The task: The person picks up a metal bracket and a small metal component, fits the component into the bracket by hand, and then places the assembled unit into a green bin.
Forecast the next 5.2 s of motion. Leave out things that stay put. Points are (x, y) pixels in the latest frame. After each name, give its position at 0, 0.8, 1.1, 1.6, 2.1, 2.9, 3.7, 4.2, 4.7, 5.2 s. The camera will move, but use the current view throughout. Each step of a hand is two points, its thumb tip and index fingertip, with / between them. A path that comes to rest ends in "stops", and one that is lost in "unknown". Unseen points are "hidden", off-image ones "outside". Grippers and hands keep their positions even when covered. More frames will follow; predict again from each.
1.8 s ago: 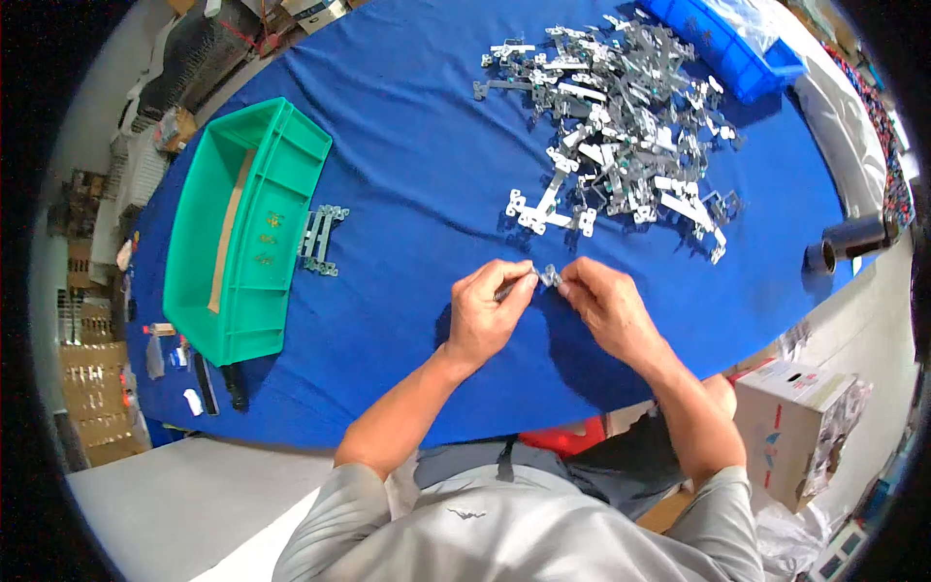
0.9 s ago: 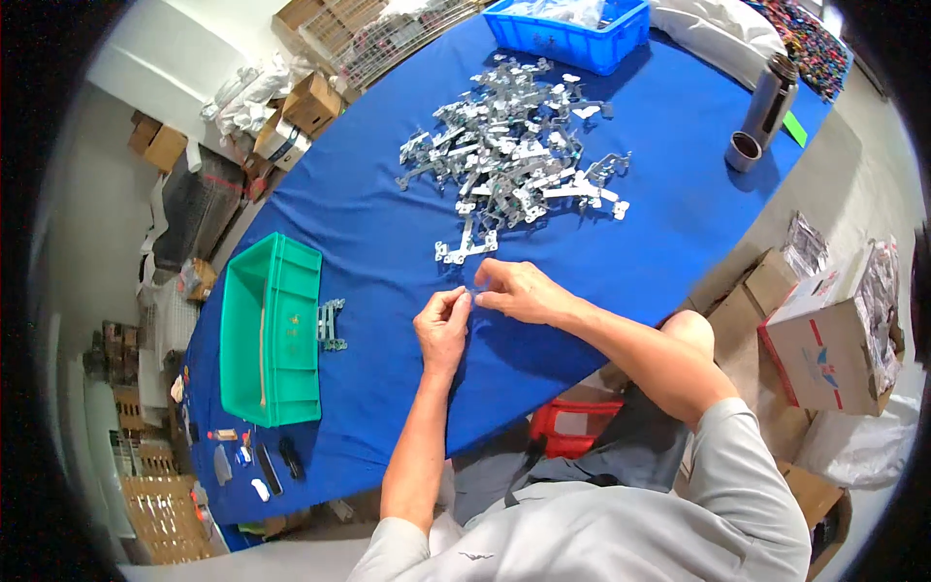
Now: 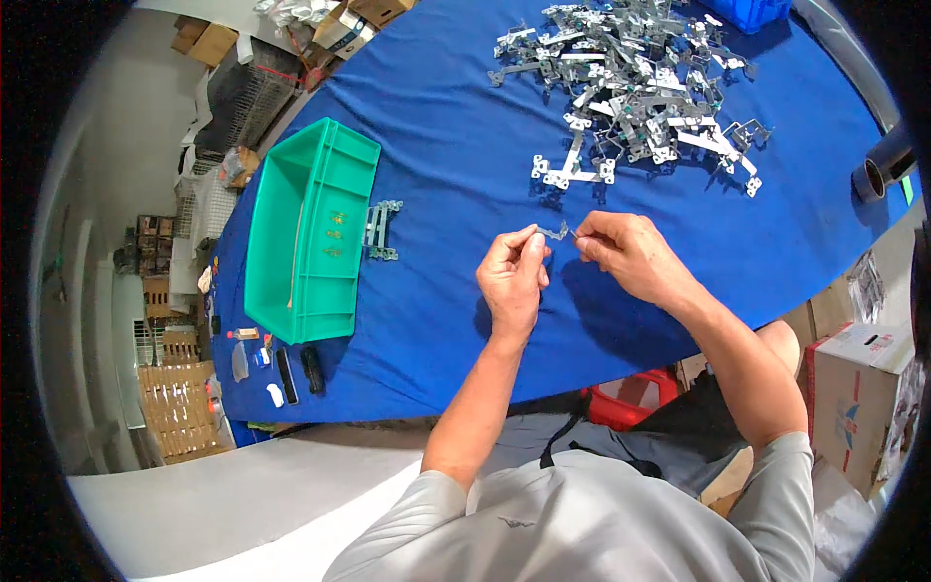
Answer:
bent silver metal bracket: (538, 236) (555, 251) (552, 239) (557, 242) (557, 241) (559, 245) (560, 243) (549, 238) (557, 240) (563, 246)
left hand: (537, 236)/(537, 227) (562, 246)/(559, 235) (550, 241)/(547, 230) (560, 239)/(558, 232) (557, 242)/(555, 232) (562, 241)/(560, 234) (563, 242)/(559, 233) (553, 241)/(549, 231) (559, 239)/(557, 232) (566, 242)/(564, 235)
right hand: (582, 242)/(583, 244) (585, 239)/(588, 233) (590, 240)/(595, 241) (590, 242)/(595, 238) (600, 211)/(601, 215) (587, 243)/(593, 235) (591, 242)/(594, 238) (589, 239)/(592, 246) (594, 241)/(596, 231) (591, 230)/(590, 220)

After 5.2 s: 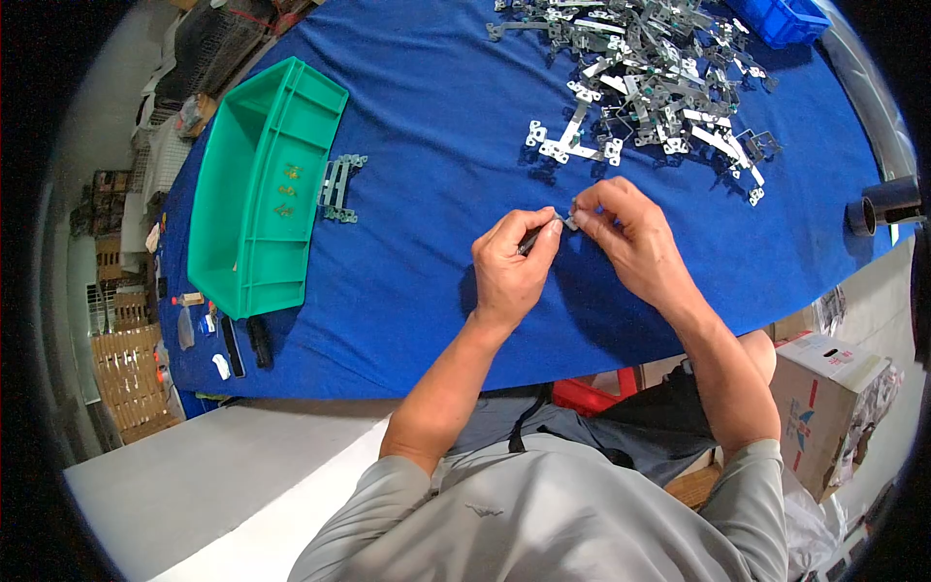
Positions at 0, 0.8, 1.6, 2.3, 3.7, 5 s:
bent silver metal bracket: (548, 224) (543, 220) (544, 198) (543, 230) (571, 229) (578, 235)
small thin metal piece: (573, 205) hidden hidden (573, 214) (599, 188) (584, 214)
left hand: (552, 220)/(551, 212) (545, 219)/(544, 211) (460, 197)/(533, 178) (536, 213)/(545, 203) (564, 233)/(563, 217) (569, 238)/(569, 222)
right hand: (584, 213)/(584, 201) (580, 223)/(585, 213) (597, 203)/(596, 192) (583, 225)/(584, 223) (604, 189)/(601, 193) (587, 219)/(584, 228)

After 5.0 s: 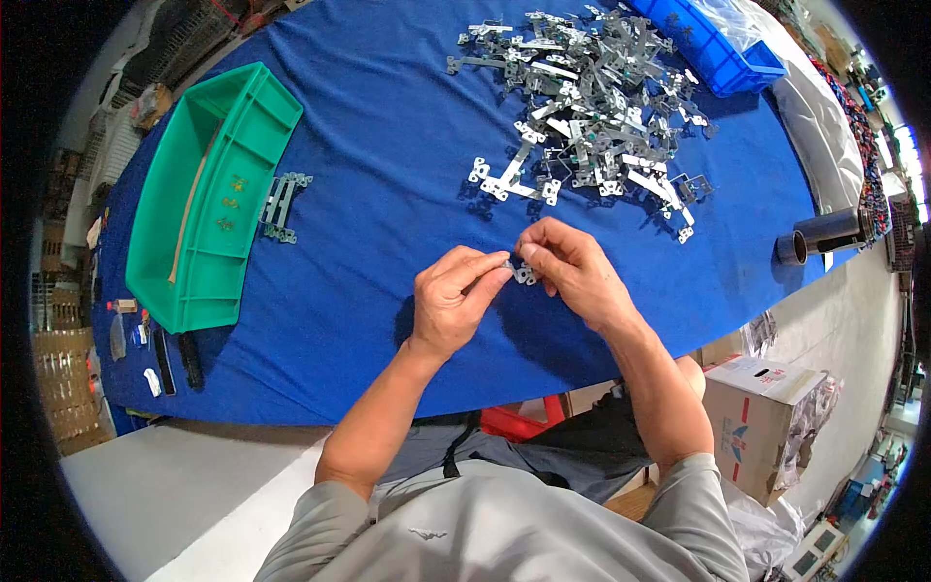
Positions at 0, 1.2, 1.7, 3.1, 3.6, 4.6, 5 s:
bent silver metal bracket: (512, 269) (495, 259) (507, 262) (502, 259) (509, 263) (513, 265) (503, 257)
small thin metal piece: (518, 249) hidden (520, 246) hidden (536, 226) hidden hidden
right hand: (521, 254)/(517, 262) (525, 264)/(522, 266) (527, 247)/(518, 250) (527, 255)/(522, 265) (535, 240)/(532, 247) (537, 234)/(531, 242) (528, 260)/(523, 264)

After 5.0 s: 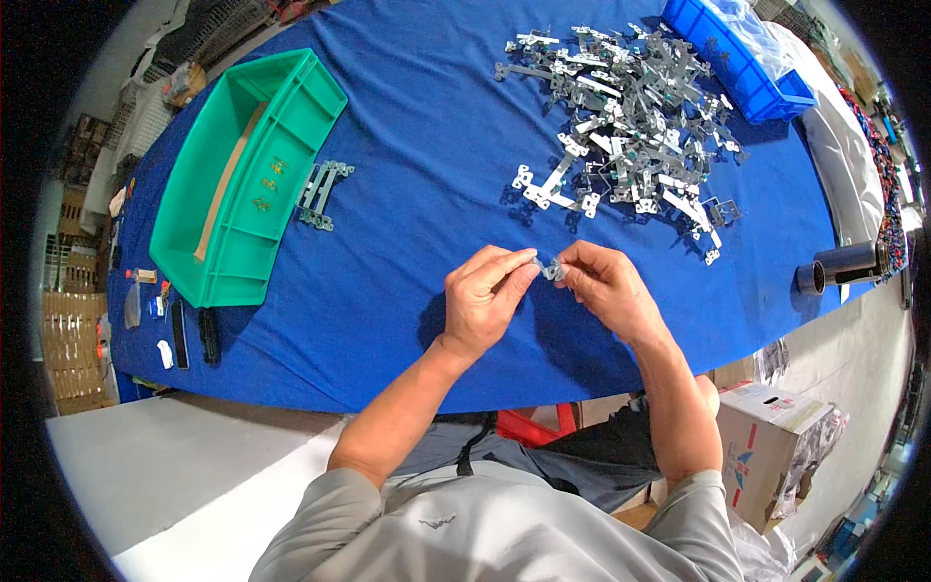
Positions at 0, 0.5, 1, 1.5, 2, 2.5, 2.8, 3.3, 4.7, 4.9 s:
right hand: (561, 268)/(555, 272) (564, 252)/(557, 259) (560, 269)/(557, 275) (569, 246)/(559, 253) (562, 268)/(558, 274) (564, 249)/(558, 257) (560, 271)/(558, 278) (560, 260)/(550, 262) (562, 268)/(559, 275) (563, 259)/(554, 265)

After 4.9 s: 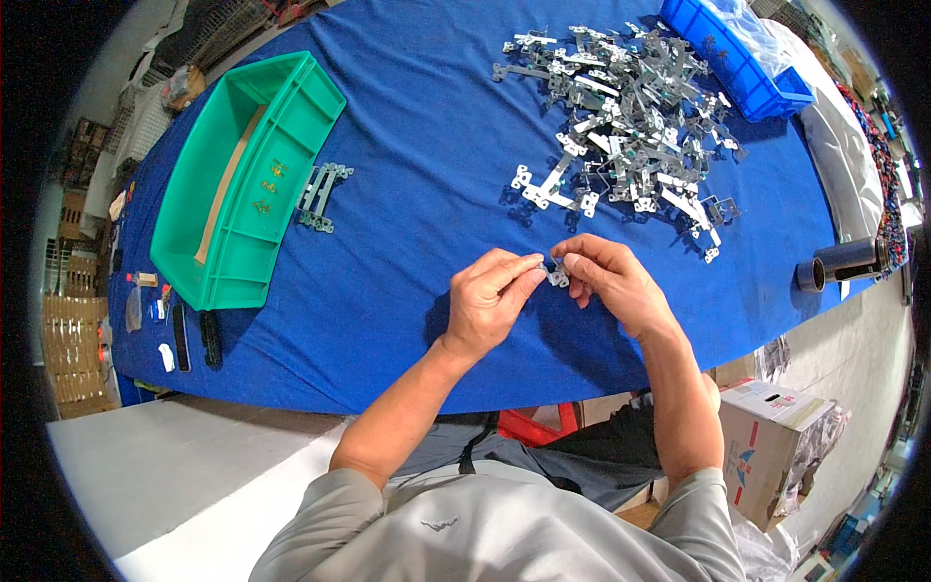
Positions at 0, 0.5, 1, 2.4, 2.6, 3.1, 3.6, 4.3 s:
bent silver metal bracket: (545, 269) (529, 258) (527, 256) (521, 254) (525, 256) stops
left hand: (539, 273)/(539, 257) (526, 260)/(524, 248) (526, 259)/(524, 247) (520, 257)/(518, 245) (525, 258)/(521, 247) stops
right hand: (564, 259)/(555, 265) (571, 256)/(568, 265) (557, 271)/(559, 272) (562, 271)/(562, 273) (556, 275)/(557, 279) (558, 268)/(560, 269) (571, 250)/(571, 253) (554, 268)/(557, 267)

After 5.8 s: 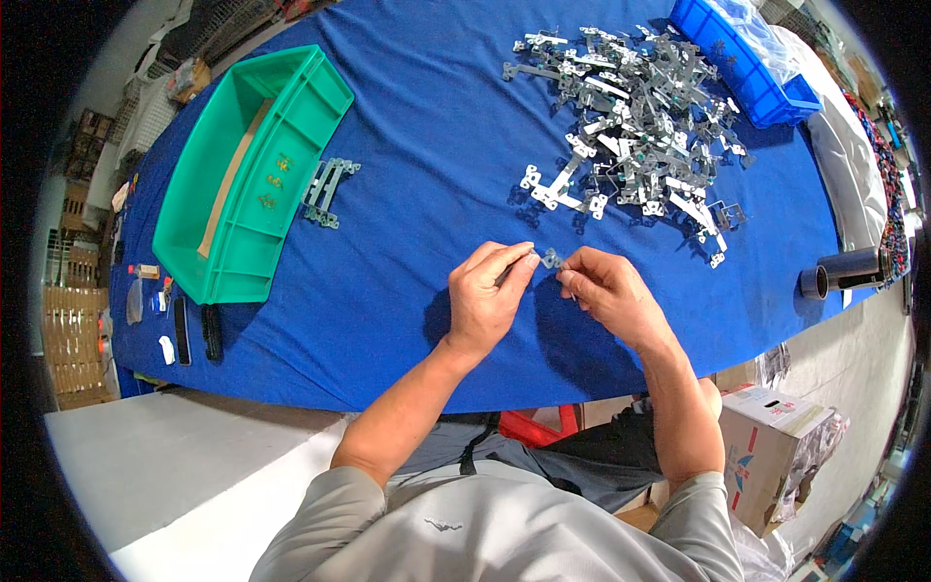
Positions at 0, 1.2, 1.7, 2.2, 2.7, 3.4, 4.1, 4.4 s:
bent silver metal bracket: (531, 255) (534, 257) (548, 266) (363, 192) (353, 190) stops
small thin metal piece: (560, 266) hidden (568, 264) (555, 259) (541, 254) (546, 252) (541, 245) (548, 239)
bent silver metal bracket: (566, 175) (566, 175) (566, 175) (566, 175) (566, 175) (508, 154) (499, 265) (511, 241)
left hand: (531, 259)/(528, 246) (533, 259)/(531, 248) (543, 263)/(540, 250) (375, 190)/(370, 193) (461, 195)/(462, 156) (480, 133)/(483, 120) (488, 223)/(468, 190) (500, 241)/(500, 207)
right hand: (562, 275)/(563, 283) (564, 276)/(567, 281) (565, 271)/(569, 263) (546, 271)/(550, 265) (546, 261)/(550, 258) (546, 262)/(547, 258) (546, 254)/(547, 251) (550, 250)/(551, 247)

